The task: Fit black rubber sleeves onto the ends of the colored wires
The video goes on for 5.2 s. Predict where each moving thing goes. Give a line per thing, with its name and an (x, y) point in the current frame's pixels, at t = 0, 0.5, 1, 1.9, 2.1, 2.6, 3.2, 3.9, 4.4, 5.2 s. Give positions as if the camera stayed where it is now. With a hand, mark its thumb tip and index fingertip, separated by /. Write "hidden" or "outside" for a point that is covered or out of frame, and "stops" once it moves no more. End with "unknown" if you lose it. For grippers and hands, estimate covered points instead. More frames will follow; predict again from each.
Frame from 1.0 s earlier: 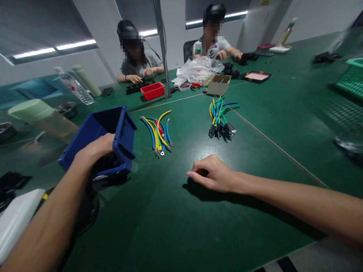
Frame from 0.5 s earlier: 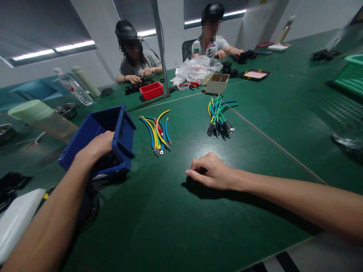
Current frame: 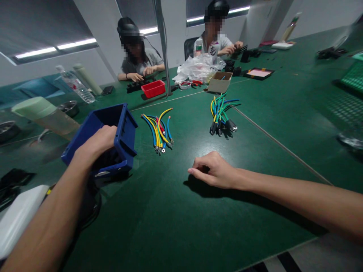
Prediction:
black rubber sleeve: hidden hidden hidden (105, 114) (127, 122) (182, 179) (178, 180) (182, 171) (186, 172) (186, 165)
left hand: (127, 141)/(120, 144) (123, 138)/(116, 136) (115, 134)/(113, 129) (116, 112)/(109, 108) (140, 123)/(135, 119) (184, 184)/(193, 170) (179, 185)/(188, 173) (185, 178)/(185, 162) (187, 180)/(189, 169) (184, 169)/(184, 160)
right hand: (190, 172)/(197, 176) (190, 172)/(197, 177) (190, 171)/(197, 176) (189, 171)/(196, 175) (189, 170)/(197, 174) (190, 170)/(196, 175) (190, 172)/(195, 175) (188, 174)/(190, 173) (188, 176)/(189, 174) (190, 171)/(193, 174)

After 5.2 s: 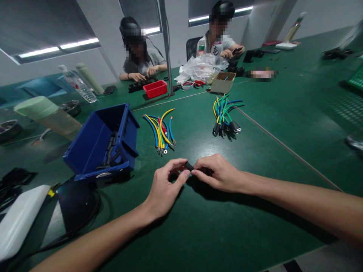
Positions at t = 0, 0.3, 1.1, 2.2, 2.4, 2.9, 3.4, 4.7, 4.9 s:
black rubber sleeve: (189, 167) (185, 171) (187, 179) (169, 158) (167, 155) (171, 156) (171, 158) stops
green and yellow striped wire: (161, 125) (161, 125) (155, 128) (181, 117) (192, 118) (213, 113) (220, 113) stops
left hand: (187, 172)/(187, 162) (185, 170)/(189, 169) (186, 178)/(189, 181) (170, 158)/(173, 160) (168, 156)/(170, 156) (174, 157)/(176, 157) (177, 158)/(177, 155) (176, 157)/(180, 158) (176, 157)/(180, 158)
right hand: (194, 173)/(196, 177) (192, 175)/(191, 176) (168, 140)/(173, 141) (182, 133)/(189, 140) (186, 137)/(192, 143) (195, 144)/(200, 144) (196, 145)/(200, 144) (194, 149)/(200, 149) (194, 149)/(200, 149)

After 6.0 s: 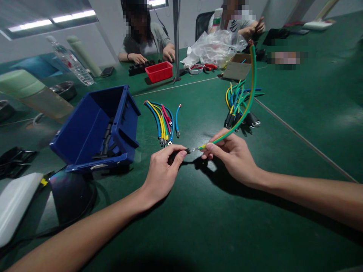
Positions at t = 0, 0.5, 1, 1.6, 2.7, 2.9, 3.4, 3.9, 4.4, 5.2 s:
black rubber sleeve: (180, 153) (180, 154) (181, 154) (182, 156) (182, 157) (182, 158) (184, 157) (186, 156) (188, 155) (190, 153)
green and yellow striped wire: (250, 104) (251, 103) (253, 101) (255, 99) (254, 99) (256, 98) (258, 96) (262, 94) (262, 94) (263, 97)
left hand: (186, 153)/(188, 152) (187, 153)/(188, 152) (188, 155)/(190, 152) (189, 161)/(190, 152) (190, 161)/(191, 153) (189, 160)/(191, 153) (190, 162)/(192, 153) (182, 166)/(195, 151) (186, 163)/(195, 149) (192, 162)/(191, 148)
right hand: (206, 146)/(212, 144) (206, 147)/(213, 145) (205, 147)/(212, 147) (204, 147)/(213, 147) (204, 149)/(213, 149) (204, 149)/(212, 149) (203, 149)/(212, 150) (203, 149)/(210, 148) (203, 149)/(209, 149) (202, 152)/(206, 150)

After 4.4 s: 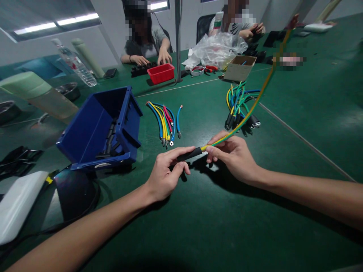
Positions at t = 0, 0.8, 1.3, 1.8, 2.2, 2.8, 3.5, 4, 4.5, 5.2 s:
green and yellow striped wire: (261, 94) (262, 98) (264, 100) (261, 103) (248, 118) (266, 103) (263, 104) (262, 105) (268, 108) (256, 104)
left hand: (188, 161)/(196, 148) (193, 160)/(193, 147) (198, 162)/(193, 151) (197, 160)/(196, 150) (194, 159)/(193, 152) (193, 159)/(192, 150) (194, 161)/(194, 151) (195, 161)/(194, 151) (196, 164)/(196, 152) (198, 163)/(197, 152)
right hand: (204, 148)/(210, 148) (203, 151)/(207, 149) (203, 152)/(207, 151) (203, 152)/(207, 150) (202, 156)/(204, 153) (205, 147)/(207, 149) (204, 148)/(205, 149) (203, 152)/(204, 150) stops

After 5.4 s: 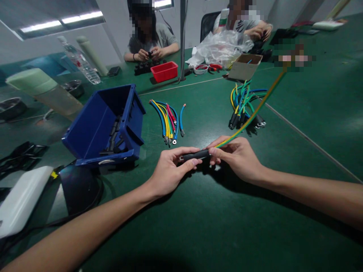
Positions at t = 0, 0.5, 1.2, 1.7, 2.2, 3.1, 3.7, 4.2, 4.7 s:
green and yellow striped wire: (263, 104) (264, 103) (264, 103) (266, 103) (268, 104) (264, 102) (258, 103) (269, 100) (246, 107)
left hand: (202, 162)/(200, 151) (202, 163)/(201, 151) (201, 163)/(201, 152) (201, 163)/(201, 152) (201, 163)/(201, 152) (195, 162)/(202, 151) (195, 160)/(202, 150) (193, 164)/(199, 159) (192, 163)/(198, 160)
right hand: (206, 153)/(207, 152) (206, 151)/(207, 152) (207, 151)/(207, 153) (206, 152)/(207, 153) (205, 155)/(208, 153) (208, 150)/(208, 152) (208, 149)/(210, 151) (207, 149)/(211, 147) (206, 149)/(211, 145)

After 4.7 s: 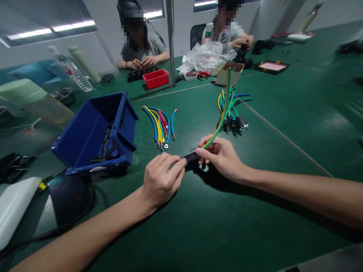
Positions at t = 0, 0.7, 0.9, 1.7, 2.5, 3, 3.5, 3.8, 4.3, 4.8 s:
black rubber sleeve: (191, 157) (191, 162) (191, 162) (194, 166) (192, 161) (175, 146) (179, 150) (180, 149) (181, 146) (180, 149)
green and yellow striped wire: (225, 112) (223, 124) (237, 133) (231, 136) (226, 131) (198, 117) (204, 127) (218, 122) (230, 92) (171, 101)
left hand: (182, 166)/(187, 162) (185, 166)/(186, 169) (191, 166)/(189, 171) (193, 169)/(190, 173) (189, 166)/(188, 167) (172, 157)/(175, 154) (173, 157)/(178, 154) (177, 160)/(180, 154) (177, 157)/(182, 152) (183, 156)/(182, 157)
right hand: (193, 152)/(199, 147) (196, 153)/(197, 152) (198, 153)/(198, 154) (195, 162)/(196, 160) (191, 163)/(198, 161) (172, 149)/(176, 145) (174, 153)/(180, 149) (175, 150)/(181, 145) (177, 146)/(181, 143) (176, 146)/(176, 142)

